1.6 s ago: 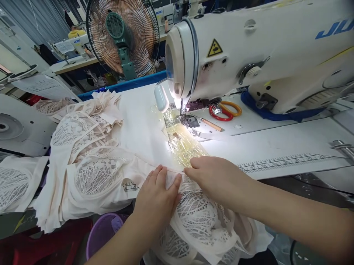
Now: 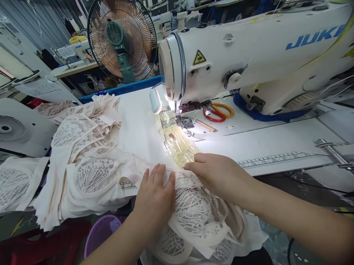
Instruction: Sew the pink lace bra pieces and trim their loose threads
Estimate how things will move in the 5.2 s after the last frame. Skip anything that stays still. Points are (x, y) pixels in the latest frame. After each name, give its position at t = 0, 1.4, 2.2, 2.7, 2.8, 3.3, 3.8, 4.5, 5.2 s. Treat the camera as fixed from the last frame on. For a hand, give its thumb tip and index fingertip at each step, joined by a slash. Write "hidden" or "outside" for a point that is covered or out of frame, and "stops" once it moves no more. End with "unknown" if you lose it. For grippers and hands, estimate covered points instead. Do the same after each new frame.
pale pink lace bra piece: (190, 208) (189, 204) (184, 201) (184, 197) (185, 196) (186, 197) (187, 198) (188, 200) (190, 198)
small flat metal strip: hidden hidden (187, 164) (178, 167) (179, 167) (180, 165) (198, 167) (185, 167) (195, 168)
left hand: (171, 187)/(174, 174) (172, 192)/(180, 177) (178, 184)/(178, 168) (188, 192)/(182, 170) (187, 192)/(182, 170) (185, 192)/(182, 171) (185, 190)/(183, 171) (198, 198)/(193, 175) (203, 203)/(199, 175)
right hand: (200, 171)/(191, 174) (195, 173)/(189, 177) (194, 165)/(194, 171) (185, 167)/(180, 168) (192, 169)/(186, 170) (188, 168)/(182, 168) (210, 170)/(201, 171) (194, 171)/(187, 171) (206, 172)/(198, 172)

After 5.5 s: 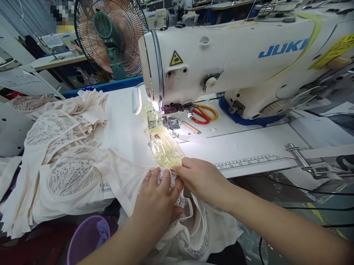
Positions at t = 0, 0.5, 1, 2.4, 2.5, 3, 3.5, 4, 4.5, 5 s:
pale pink lace bra piece: (169, 200) (170, 203) (171, 204) (167, 207) (167, 207) (163, 203) (170, 208) (172, 205) (172, 206) (163, 215)
left hand: (180, 206)/(181, 179) (179, 206)/(183, 178) (177, 205)/(183, 178) (180, 219)/(180, 189) (179, 219)/(179, 191) (173, 212)/(178, 190) (178, 211)/(181, 182) (181, 208)/(183, 181) (175, 207)/(184, 188) (175, 219)/(178, 199)
right hand: (182, 176)/(176, 176) (194, 177)/(189, 179) (201, 181)/(196, 185) (180, 176)/(179, 180) (179, 175)/(178, 180) (187, 154)/(188, 160) (185, 176)/(189, 178) (187, 173)/(190, 179) (195, 160)/(196, 164) (167, 173)/(168, 178)

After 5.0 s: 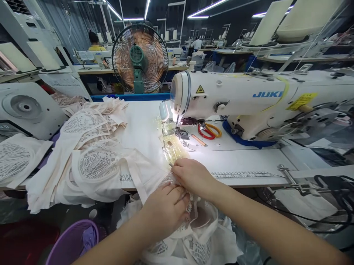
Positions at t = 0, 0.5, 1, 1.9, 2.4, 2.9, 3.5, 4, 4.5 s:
pale pink lace bra piece: (174, 206) (172, 201) (172, 200) (176, 201) (176, 198) (179, 198) stops
small flat metal strip: hidden hidden (176, 160) (170, 168) (172, 168) (171, 161) (178, 161) (174, 164) (175, 167)
left hand: (187, 209)/(190, 193) (162, 187)/(172, 179) (164, 186)/(170, 175) (171, 188)/(171, 173) (171, 187)/(171, 172) (170, 187)/(171, 172) (174, 191)/(171, 172) stops
right hand: (179, 172)/(179, 177) (179, 164)/(180, 169) (182, 166)/(175, 166) (175, 166)/(173, 170) (179, 168)/(177, 174) (178, 168)/(178, 173) (182, 162)/(176, 160) (177, 163)/(174, 166) (180, 166)/(180, 172)

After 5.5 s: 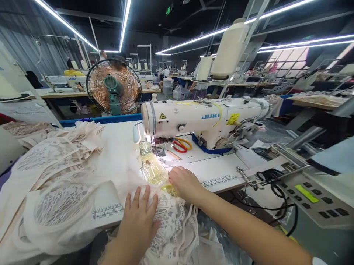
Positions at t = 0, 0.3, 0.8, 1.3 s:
pale pink lace bra piece: (165, 217) (165, 225) (163, 219) (155, 219)
left hand: (155, 215)/(158, 196) (161, 223)/(159, 196) (160, 228)/(157, 201) (147, 203)/(142, 181)
right hand: (172, 178)/(172, 180) (161, 189)/(163, 192) (185, 161)/(186, 166) (231, 222)/(235, 227)

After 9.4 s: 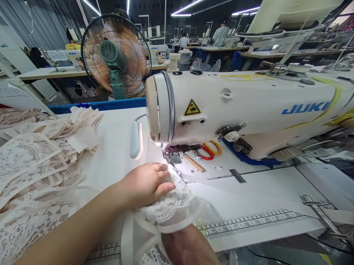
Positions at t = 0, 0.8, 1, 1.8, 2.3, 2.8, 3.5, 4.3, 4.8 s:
pale pink lace bra piece: (163, 210) (157, 201) (157, 202) (150, 214) (153, 226) (148, 222) (149, 225) (145, 203) (143, 199)
left hand: (173, 185)/(170, 180) (166, 180)/(165, 168) (167, 182)/(165, 168) (165, 196)/(160, 178) (159, 207)/(163, 198) (149, 196)/(152, 198) (169, 219)/(175, 201) (161, 189)/(164, 185) (159, 177)/(164, 174)
right hand: (191, 255)/(151, 203) (161, 229)/(143, 199) (162, 224)/(144, 199) (158, 215)/(147, 208) (189, 192)/(181, 180) (181, 196)/(175, 200) (180, 196)/(181, 205) (171, 178)/(174, 188) (177, 181)/(172, 186)

